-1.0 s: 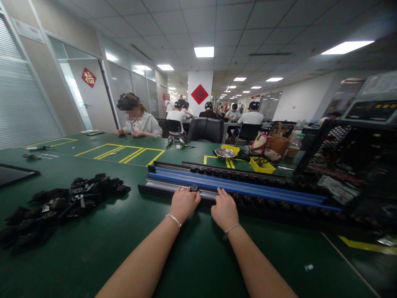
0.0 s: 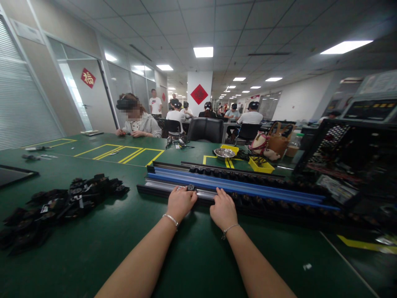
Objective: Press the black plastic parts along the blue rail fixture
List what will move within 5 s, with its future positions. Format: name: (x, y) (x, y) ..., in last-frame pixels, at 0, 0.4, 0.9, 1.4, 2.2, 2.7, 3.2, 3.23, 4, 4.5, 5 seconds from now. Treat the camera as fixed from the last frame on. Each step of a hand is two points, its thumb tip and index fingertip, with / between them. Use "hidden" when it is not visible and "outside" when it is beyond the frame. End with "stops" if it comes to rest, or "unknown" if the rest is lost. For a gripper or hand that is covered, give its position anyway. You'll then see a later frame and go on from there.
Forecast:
small black plastic part: (190, 188) (187, 188) (186, 187) (184, 187) (180, 186) (176, 186) (164, 185) (164, 185) (160, 183) stops
left hand: (195, 192)/(194, 196) (192, 192)/(191, 196) (190, 191)/(189, 196) (188, 191)/(188, 196) (183, 190)/(183, 194) (179, 189)/(179, 194) (167, 186)/(168, 191) (167, 186)/(168, 191) (163, 185)/(164, 190) (164, 186)/(165, 188) (164, 186)/(165, 187)

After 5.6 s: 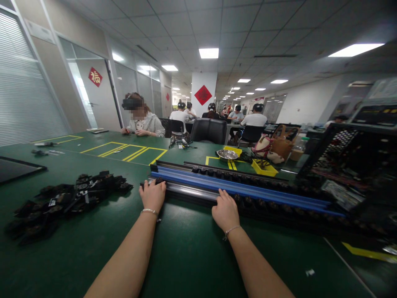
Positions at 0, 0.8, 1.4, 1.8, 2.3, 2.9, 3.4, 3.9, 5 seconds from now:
small black plastic part: (159, 182) (156, 181) (154, 180) (152, 180) (148, 178) (145, 177) (145, 177) (137, 178) (123, 178)
left hand: (163, 184)/(163, 184) (160, 183)/(161, 182) (158, 182)/(160, 181) (156, 181)/(157, 181) (152, 180)/(152, 181) (150, 180)/(150, 180) (148, 179)/(150, 180) (141, 178)/(144, 180) (124, 176)/(116, 169)

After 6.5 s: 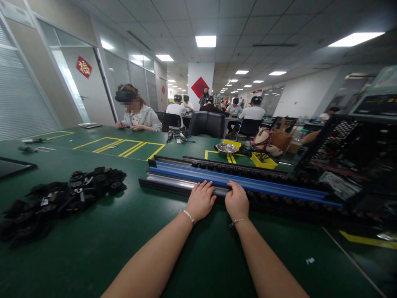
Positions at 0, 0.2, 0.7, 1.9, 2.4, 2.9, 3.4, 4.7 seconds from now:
left hand: (215, 197)/(216, 191) (214, 201)/(215, 188) (216, 208)/(223, 193) (223, 207)/(227, 191) (223, 203)/(226, 189) (224, 203)/(227, 188) (223, 203)/(227, 188) (217, 203)/(222, 189)
right hand: (232, 192)/(226, 184) (232, 191)/(229, 182) (230, 186)/(226, 183) (222, 186)/(220, 182) (221, 187)/(218, 181) (226, 187)/(224, 183) (226, 187)/(223, 185) (225, 188)/(222, 188)

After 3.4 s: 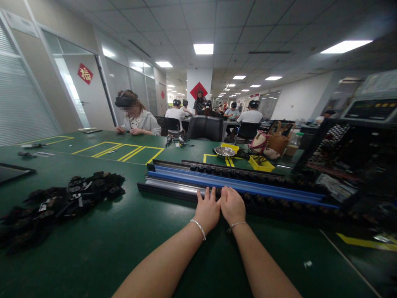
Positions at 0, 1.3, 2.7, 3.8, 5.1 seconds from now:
small black plastic part: hidden (214, 192) (208, 190) (204, 190) (202, 190)
left hand: (221, 207)/(225, 191) (215, 206)/(220, 193) (209, 204)/(213, 193) (203, 204)/(208, 192) (201, 206)/(206, 191)

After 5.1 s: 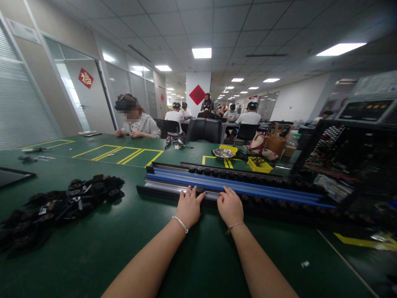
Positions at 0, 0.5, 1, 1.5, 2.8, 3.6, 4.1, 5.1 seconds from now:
small black plastic part: (200, 191) (199, 191) (198, 191) (198, 190) (195, 189) (194, 189) stops
left hand: (199, 208)/(205, 193) (197, 208)/(203, 193) (197, 208)/(203, 193) (197, 208)/(203, 193) (195, 210)/(200, 192) (193, 210)/(198, 192) (192, 210)/(197, 192) (190, 210)/(195, 191)

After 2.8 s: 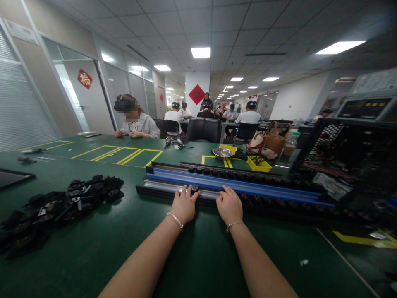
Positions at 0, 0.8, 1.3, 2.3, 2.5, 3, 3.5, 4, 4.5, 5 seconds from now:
small black plastic part: (195, 189) (194, 189) (193, 189) (191, 189) (190, 188) (189, 188) (188, 188) (187, 187) (185, 187) (183, 187)
left hand: (194, 210)/(199, 192) (192, 209)/(198, 191) (191, 209)/(197, 191) (190, 209)/(195, 191) (189, 209)/(194, 191) (187, 210)/(193, 191) (186, 210)/(191, 190) (188, 208)/(190, 190) (194, 201)/(192, 190) (191, 197)/(190, 189)

